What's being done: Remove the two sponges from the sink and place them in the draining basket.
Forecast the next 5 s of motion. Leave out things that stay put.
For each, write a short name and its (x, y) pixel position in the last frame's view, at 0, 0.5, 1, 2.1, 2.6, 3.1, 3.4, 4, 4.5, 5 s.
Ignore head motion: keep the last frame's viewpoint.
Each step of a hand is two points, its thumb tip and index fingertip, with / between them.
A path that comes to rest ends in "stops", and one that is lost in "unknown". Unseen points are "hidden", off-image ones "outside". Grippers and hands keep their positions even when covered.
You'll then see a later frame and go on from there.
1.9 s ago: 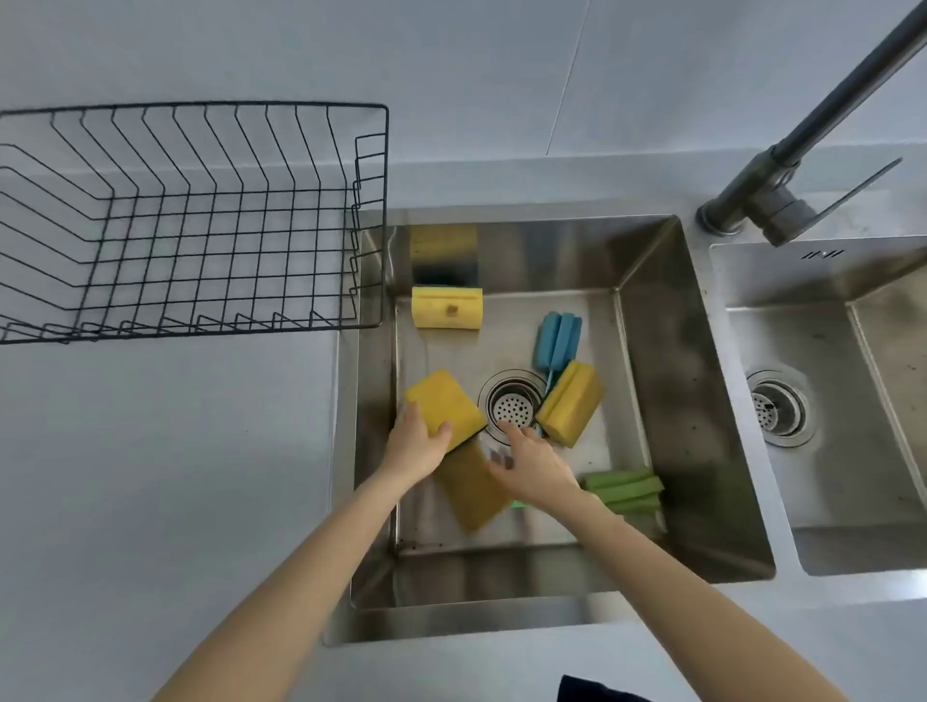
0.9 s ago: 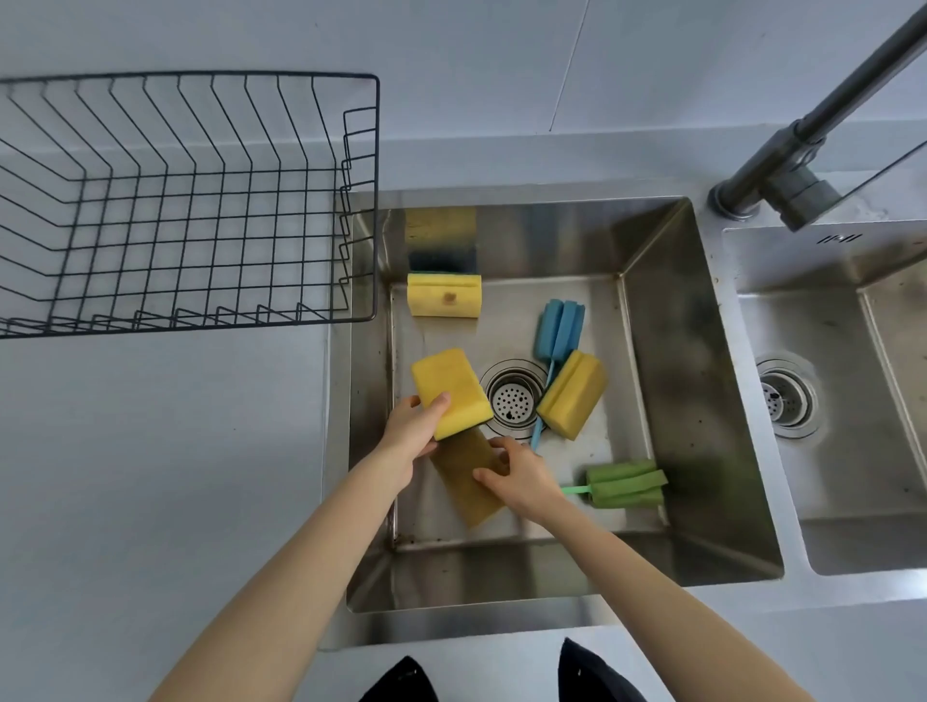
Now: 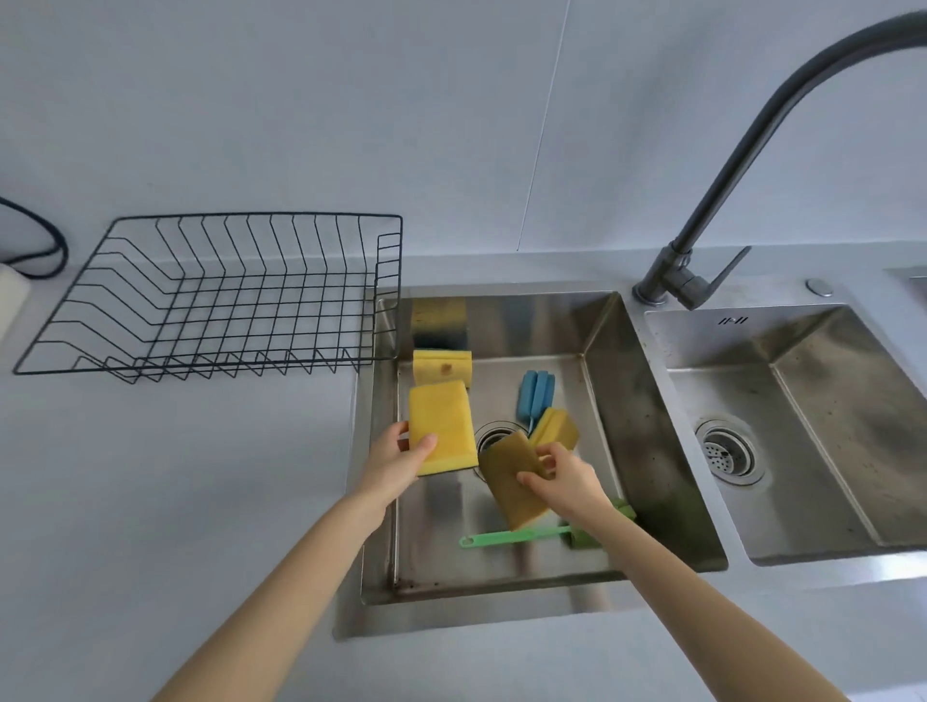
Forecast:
bright yellow sponge: (443, 427) (397, 392) (289, 346) (207, 275) (217, 279) (226, 272) (263, 275) (291, 279) (304, 279) (300, 275)
brown-topped sponge: (516, 479) (488, 429) (428, 335) (329, 272) (330, 278) (345, 276) stops
left hand: (434, 429)/(414, 418) (382, 410)/(366, 387) (260, 361)/(250, 345) (178, 279)/(175, 271) (189, 284)/(186, 279) (200, 275)/(193, 270) (245, 272)/(234, 268) (293, 279)/(269, 254) (304, 297)/(293, 257) (315, 295)/(296, 248)
right hand: (517, 467)/(533, 447) (494, 415)/(512, 399) (430, 313)/(455, 304) (328, 259)/(356, 248) (316, 301)/(322, 261) (351, 304)/(328, 256) (347, 301)/(340, 253) (347, 297)/(340, 252) (344, 294)/(340, 251) (333, 301)/(338, 260)

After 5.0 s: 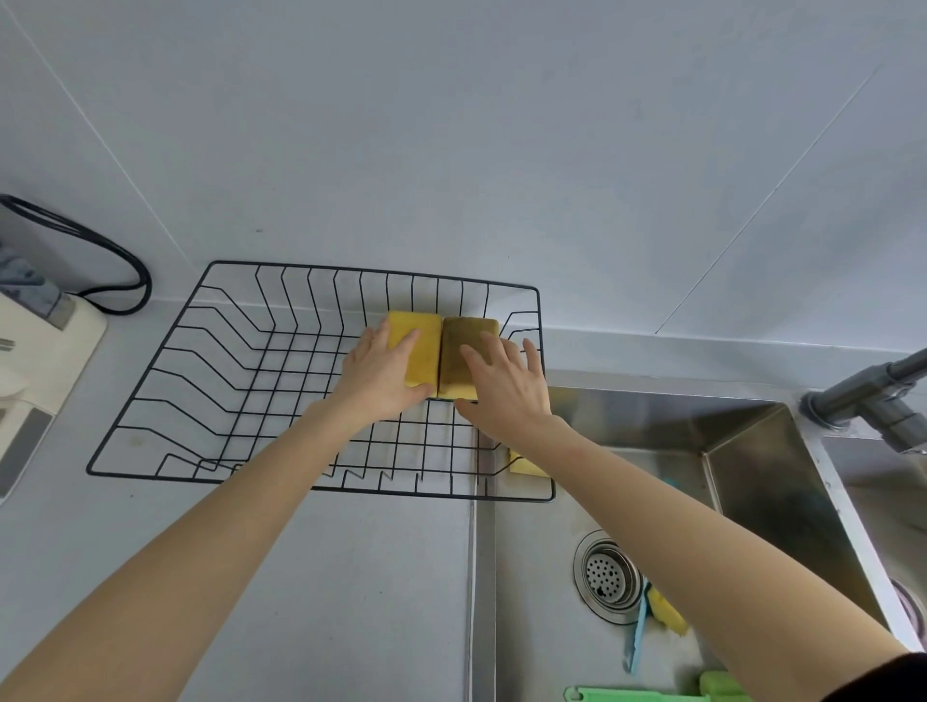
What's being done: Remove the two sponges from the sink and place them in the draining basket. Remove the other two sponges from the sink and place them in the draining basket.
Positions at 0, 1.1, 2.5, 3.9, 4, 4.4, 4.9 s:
stained yellow sponge: (524, 465) (524, 465) (524, 465) (614, 488) (629, 483) (634, 466) (500, 464)
dull yellow sponge: (666, 611) (666, 611) (680, 581) (716, 557) (727, 551) (764, 521) (668, 503)
left hand: (436, 384)/(414, 319) (675, 473)/(654, 367) (582, 490)/(571, 434) (639, 474)/(608, 440) (653, 466)/(618, 429) (662, 451)/(614, 406) (508, 453)/(462, 420)
right hand: (457, 394)/(464, 340) (699, 507)/(714, 419) (693, 568)/(668, 540) (726, 547)/(736, 539) (738, 539)/(747, 532) (772, 506)/(776, 500) (685, 480)/(687, 470)

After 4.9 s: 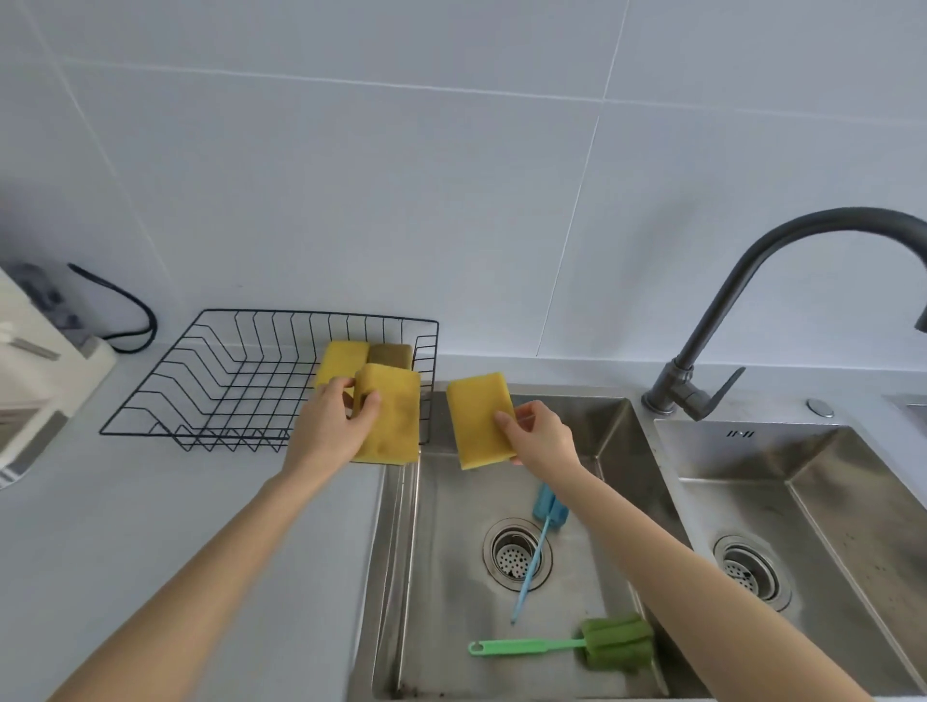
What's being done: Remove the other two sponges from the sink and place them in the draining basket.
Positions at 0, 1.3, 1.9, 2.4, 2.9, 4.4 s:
stained yellow sponge: (385, 414) (206, 363) (209, 367) (214, 371) (234, 368) (257, 364)
dull yellow sponge: (481, 420) (269, 354) (272, 364) (286, 363) (292, 364) (295, 364)
left hand: (376, 387)/(355, 378) (178, 334)/(176, 336) (181, 340)/(181, 343) (187, 346)/(187, 349) (215, 343)/(210, 344) (266, 389)/(261, 343)
right hand: (496, 409)/(511, 413) (288, 352)/(299, 364) (285, 358)/(297, 349) (293, 386)/(281, 348) stops

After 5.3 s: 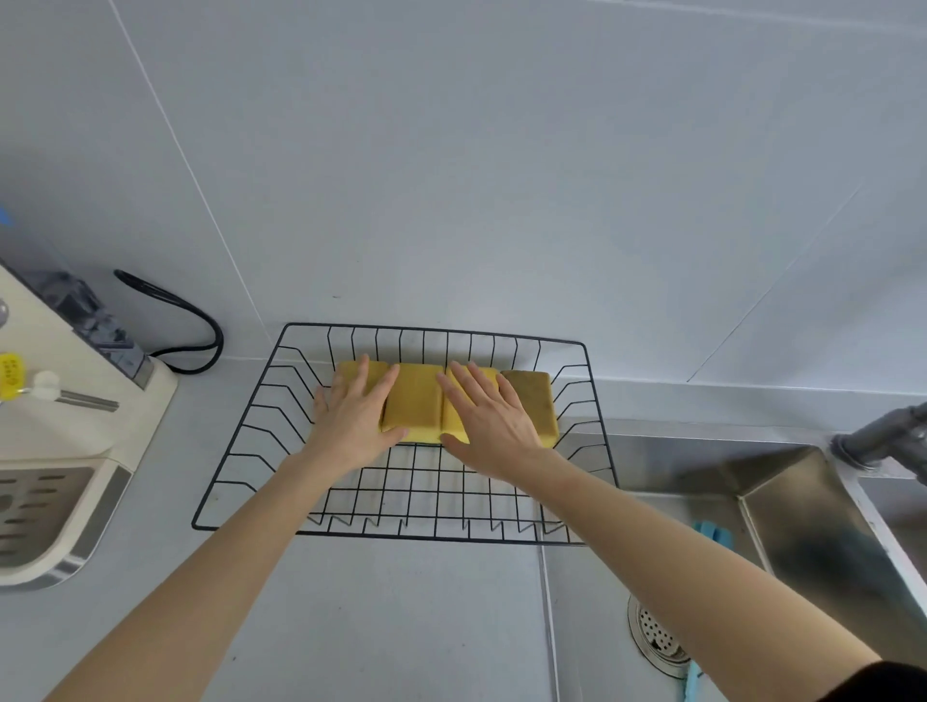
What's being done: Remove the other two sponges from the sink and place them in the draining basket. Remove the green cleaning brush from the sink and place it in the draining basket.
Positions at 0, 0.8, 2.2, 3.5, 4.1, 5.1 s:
green cleaning brush: hidden outside outside outside outside (782, 629)
left hand: (411, 423)/(394, 355) (592, 473)/(570, 378) outside/(707, 654) outside outside outside/(693, 623)
right hand: (441, 429)/(439, 362) (654, 489)/(664, 400) outside/(765, 639) outside outside/(772, 690) (831, 568)/(819, 570)

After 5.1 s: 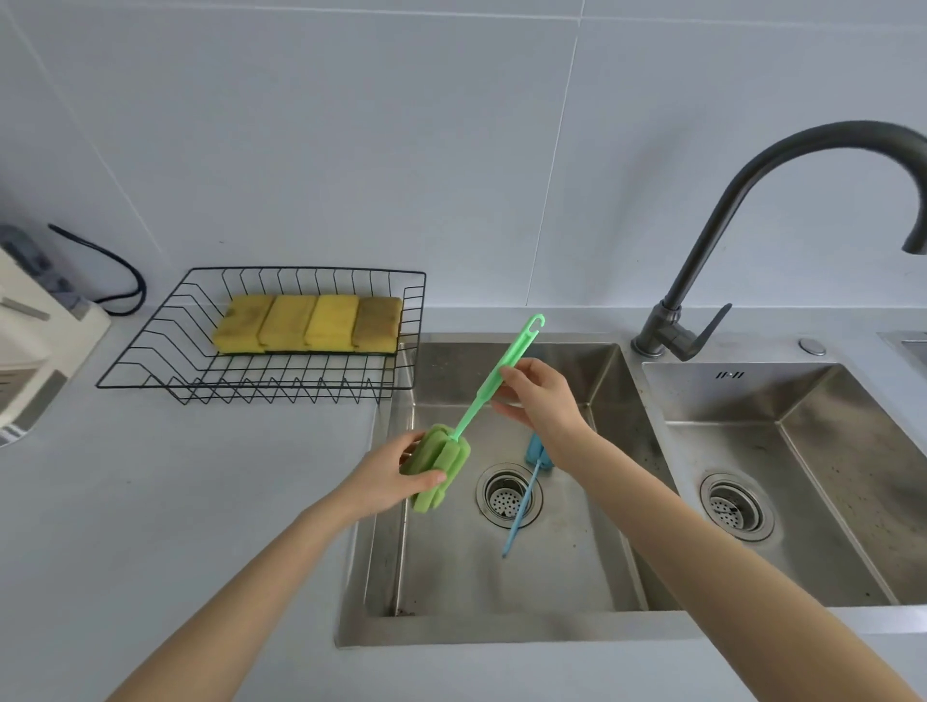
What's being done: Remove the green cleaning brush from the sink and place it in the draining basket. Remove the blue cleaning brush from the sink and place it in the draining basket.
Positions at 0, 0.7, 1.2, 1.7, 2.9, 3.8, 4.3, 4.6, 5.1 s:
green cleaning brush: (472, 410) (400, 324) (395, 316) (408, 327) stops
left hand: (449, 473)/(438, 428) (350, 356)/(350, 323) (353, 345)/(351, 321) (370, 359)/(363, 331) (438, 345)/(439, 320) (516, 498)/(508, 482) (517, 533)/(509, 526) (515, 525)/(509, 511) (503, 456)/(503, 450)
right hand: (502, 367)/(496, 370) (469, 277)/(471, 280) (453, 295)/(457, 290) (463, 309)/(464, 305) (529, 391)/(524, 359) (544, 479)/(526, 465) (541, 505)/(521, 493) (539, 497)/(523, 487) (526, 454)/(523, 450)

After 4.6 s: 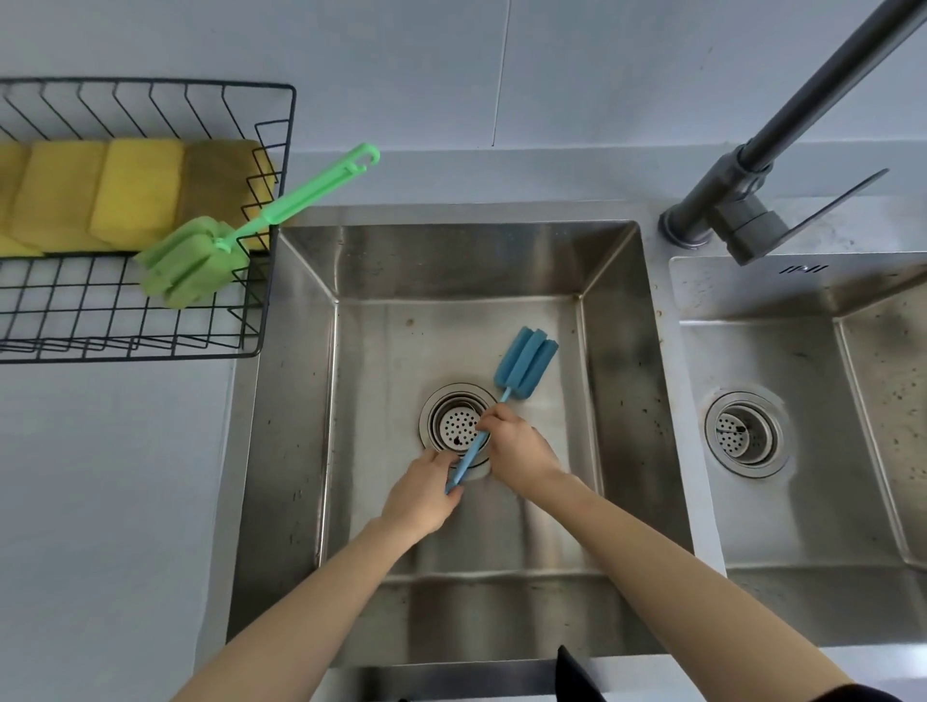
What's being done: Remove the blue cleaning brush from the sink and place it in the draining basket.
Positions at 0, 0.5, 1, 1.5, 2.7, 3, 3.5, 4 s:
blue cleaning brush: (500, 402) (490, 406) (471, 382) (442, 372) (256, 266) (265, 279) (269, 285) (262, 290)
left hand: (461, 478)/(459, 451) (437, 418)/(440, 404) (445, 451)/(432, 394) (367, 465)/(354, 397) (140, 315)/(145, 268) (165, 325)/(170, 286) (170, 327)/(173, 286) (147, 324)/(156, 274)
right hand: (497, 441)/(478, 422) (474, 409)/(473, 395) (471, 375)/(469, 367) (482, 337)/(479, 344) (342, 202)/(345, 205) (335, 221)/(341, 226) (331, 249)/(332, 236) (317, 248)/(342, 202)

